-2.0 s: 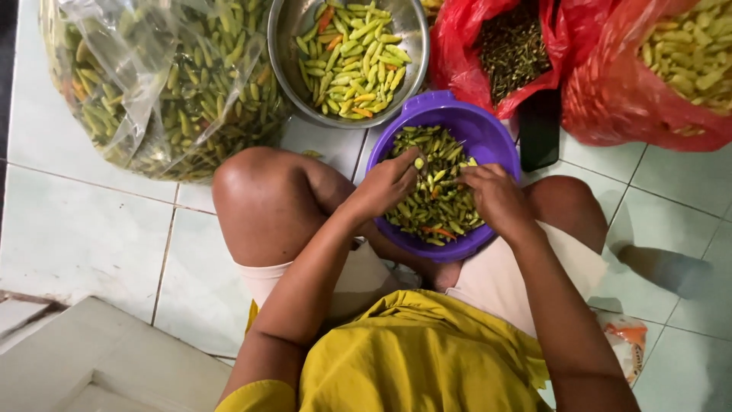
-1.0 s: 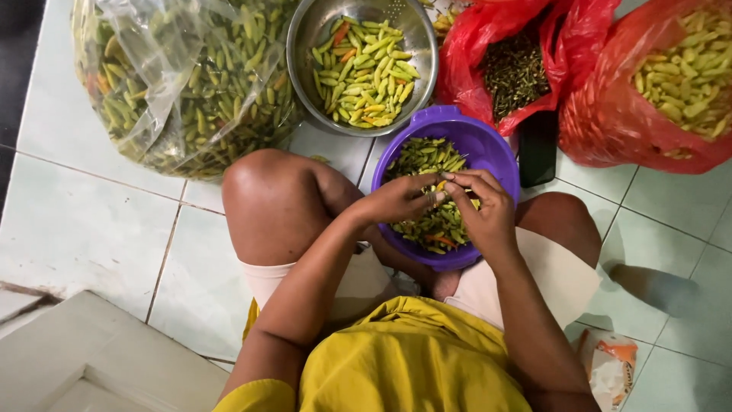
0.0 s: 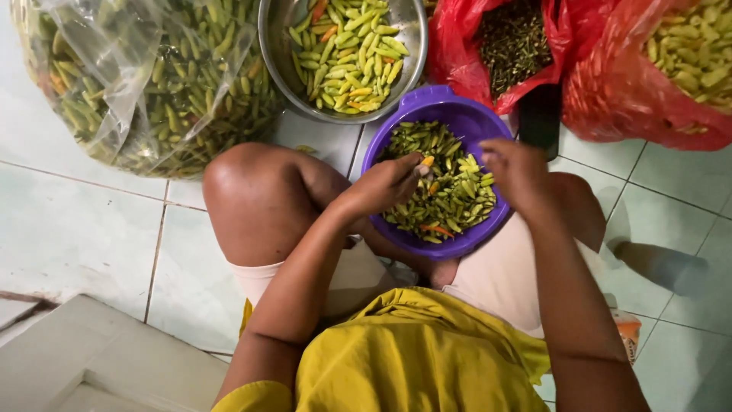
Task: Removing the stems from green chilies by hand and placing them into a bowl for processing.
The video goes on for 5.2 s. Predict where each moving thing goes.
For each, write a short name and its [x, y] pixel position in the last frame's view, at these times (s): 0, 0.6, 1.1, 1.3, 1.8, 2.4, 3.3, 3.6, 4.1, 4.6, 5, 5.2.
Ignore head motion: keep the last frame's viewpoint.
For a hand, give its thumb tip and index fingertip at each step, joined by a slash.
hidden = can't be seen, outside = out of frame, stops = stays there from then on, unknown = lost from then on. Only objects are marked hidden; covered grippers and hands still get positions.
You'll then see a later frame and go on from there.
steel colander bowl: [343, 41] [343, 41] [343, 41] [343, 41] [343, 33] [342, 60] stops
long pale green chili: hidden [450, 163] [436, 158] [440, 167] [441, 202] [379, 111] hidden hidden hidden hidden hidden hidden
yellow-green chili: hidden hidden hidden hidden hidden hidden [457, 173] [434, 154] [433, 152] [411, 126] hidden hidden
green chili: hidden hidden hidden hidden hidden hidden hidden hidden hidden hidden [485, 183] [479, 167]
left hand: [417, 170]/[426, 174] [392, 127]/[405, 99] [426, 157]/[435, 157] [428, 161]/[441, 153] [427, 197]/[443, 205] [371, 121]/[378, 93] [440, 168]/[453, 129] [433, 165]/[437, 151] [434, 161]/[436, 155] [412, 136]/[415, 122] [376, 102]/[357, 62] [422, 140]/[421, 97]
right hand: [488, 160]/[477, 147] [474, 168]/[474, 157] [447, 158]/[447, 156] [453, 164]/[451, 162] [360, 113]/[352, 101] [365, 170]/[368, 163] [472, 171]/[466, 161] [450, 154]/[451, 146] [522, 122]/[523, 128] [472, 192]/[469, 179] [487, 183]/[492, 171] [478, 179]/[480, 156]

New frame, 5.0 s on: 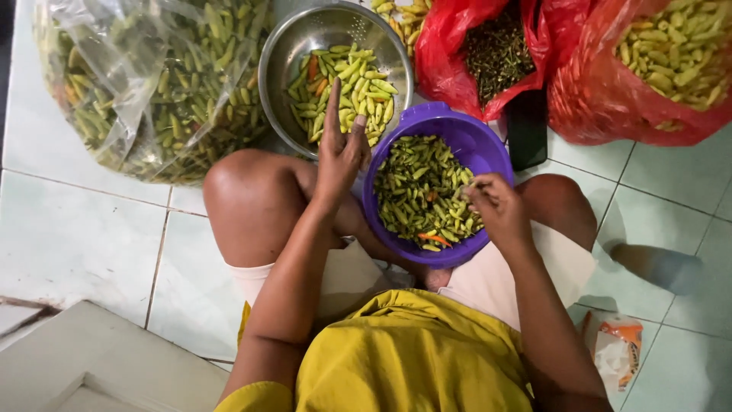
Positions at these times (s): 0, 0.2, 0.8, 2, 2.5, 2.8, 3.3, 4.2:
green chili: [467, 191] [458, 176] [407, 166] hidden hidden hidden hidden hidden
green chili: hidden hidden hidden [435, 161] [407, 155] [420, 165] [361, 140] hidden
left hand: [358, 119]/[339, 83] [402, 152]/[399, 113] [413, 170]/[414, 167] [391, 144]/[378, 109] [408, 159]/[409, 151] [408, 166]/[412, 160] [373, 138]/[377, 132] [404, 159]/[411, 151]
right hand: [468, 191]/[473, 180] [458, 187]/[459, 166] [428, 175]/[427, 183] [436, 171]/[445, 144] [422, 157]/[430, 149] [432, 160]/[430, 160] [481, 174]/[469, 155] [417, 159]/[421, 151]

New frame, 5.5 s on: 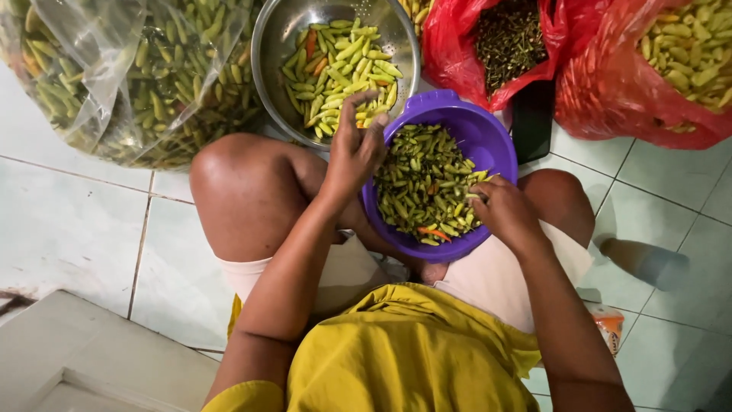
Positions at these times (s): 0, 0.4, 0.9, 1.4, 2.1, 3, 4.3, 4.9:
yellow-green chili: [474, 196] [448, 161] [423, 150] [423, 151] hidden hidden hidden hidden
green chili: hidden hidden hidden hidden [449, 175] [423, 161] hidden hidden
left hand: [384, 119]/[375, 93] [411, 144]/[414, 110] [418, 155]/[423, 141] [417, 154]/[419, 153] [368, 116]/[357, 78] [418, 164]/[418, 162] [384, 126]/[392, 105] [410, 165]/[418, 147]
right hand: [474, 203]/[472, 194] [453, 167]/[462, 145] [435, 156]/[439, 146] [486, 133]/[480, 144] [448, 177]/[447, 166] [468, 142]/[469, 135] [465, 154]/[463, 123] [432, 165]/[425, 162]

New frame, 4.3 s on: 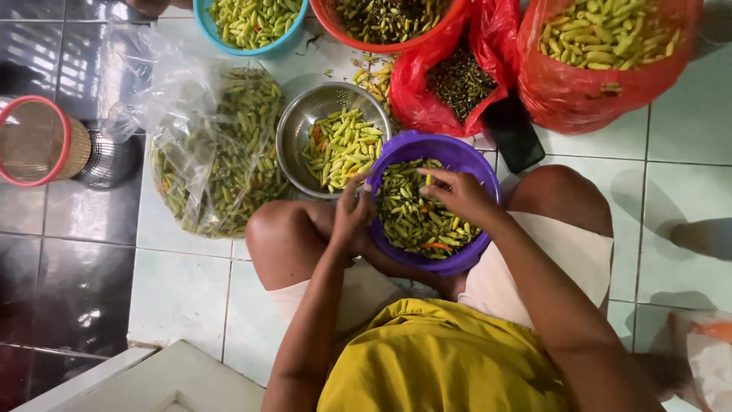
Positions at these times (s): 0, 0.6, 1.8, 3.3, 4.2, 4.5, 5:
left hand: [366, 188]/[372, 173] [398, 213]/[402, 199] [391, 205]/[394, 204] [393, 227]/[384, 205] [395, 223]/[387, 207] [397, 225]/[387, 209] [399, 228]/[396, 217]
right hand: [424, 191]/[421, 171] [407, 207]/[405, 207] [410, 194]/[402, 193] [363, 161]/[359, 150] [438, 210]/[435, 197] [438, 225]/[433, 204] [453, 230]/[445, 216]

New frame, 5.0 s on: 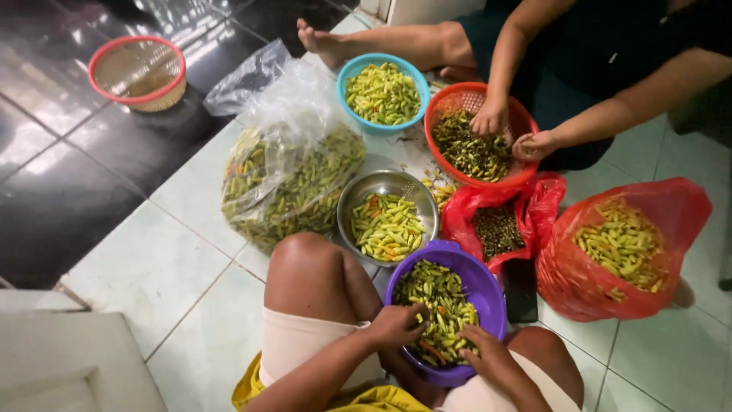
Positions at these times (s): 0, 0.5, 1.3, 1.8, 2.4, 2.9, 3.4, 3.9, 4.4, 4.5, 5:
green chili: hidden hidden hidden hidden hidden hidden [443, 309] [430, 312] [426, 312] stops
left hand: [424, 326]/[423, 315] [419, 333]/[419, 315] [427, 322]/[427, 317] [425, 324]/[426, 316] [425, 317]/[424, 311] [422, 312]/[424, 313] [419, 310]/[419, 304] [424, 311]/[419, 294] [421, 304]/[421, 303] [422, 304]/[422, 310] [421, 310]/[418, 301]
right hand: [464, 354]/[458, 338] [473, 317]/[475, 301] [451, 316]/[441, 306] [442, 324]/[444, 323] [438, 316]/[435, 318] [507, 253]/[514, 243] [438, 315]/[441, 300] [433, 314]/[437, 305] [435, 315]/[438, 315] [434, 314]/[435, 314] [505, 266]/[520, 252]

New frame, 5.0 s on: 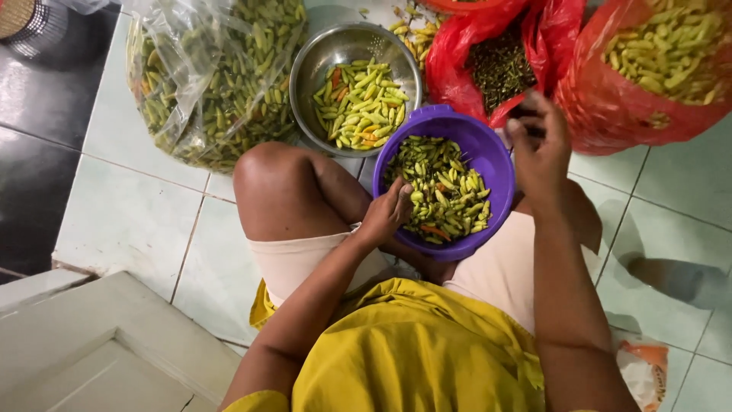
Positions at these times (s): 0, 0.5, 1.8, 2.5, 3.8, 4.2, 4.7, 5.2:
left hand: [412, 195]/[408, 181] [412, 195]/[410, 181] [404, 193]/[418, 189] [412, 205]/[418, 192] [422, 213]/[421, 205] [418, 210]/[423, 193] [408, 197]/[410, 178] [362, 146]/[359, 141]
right hand: [511, 121]/[533, 94] [419, 197]/[417, 186] [475, 184]/[478, 174] [443, 209]/[431, 193] [426, 202]/[427, 204] [450, 185]/[449, 183] [425, 175]/[429, 168] [438, 166]/[441, 159]

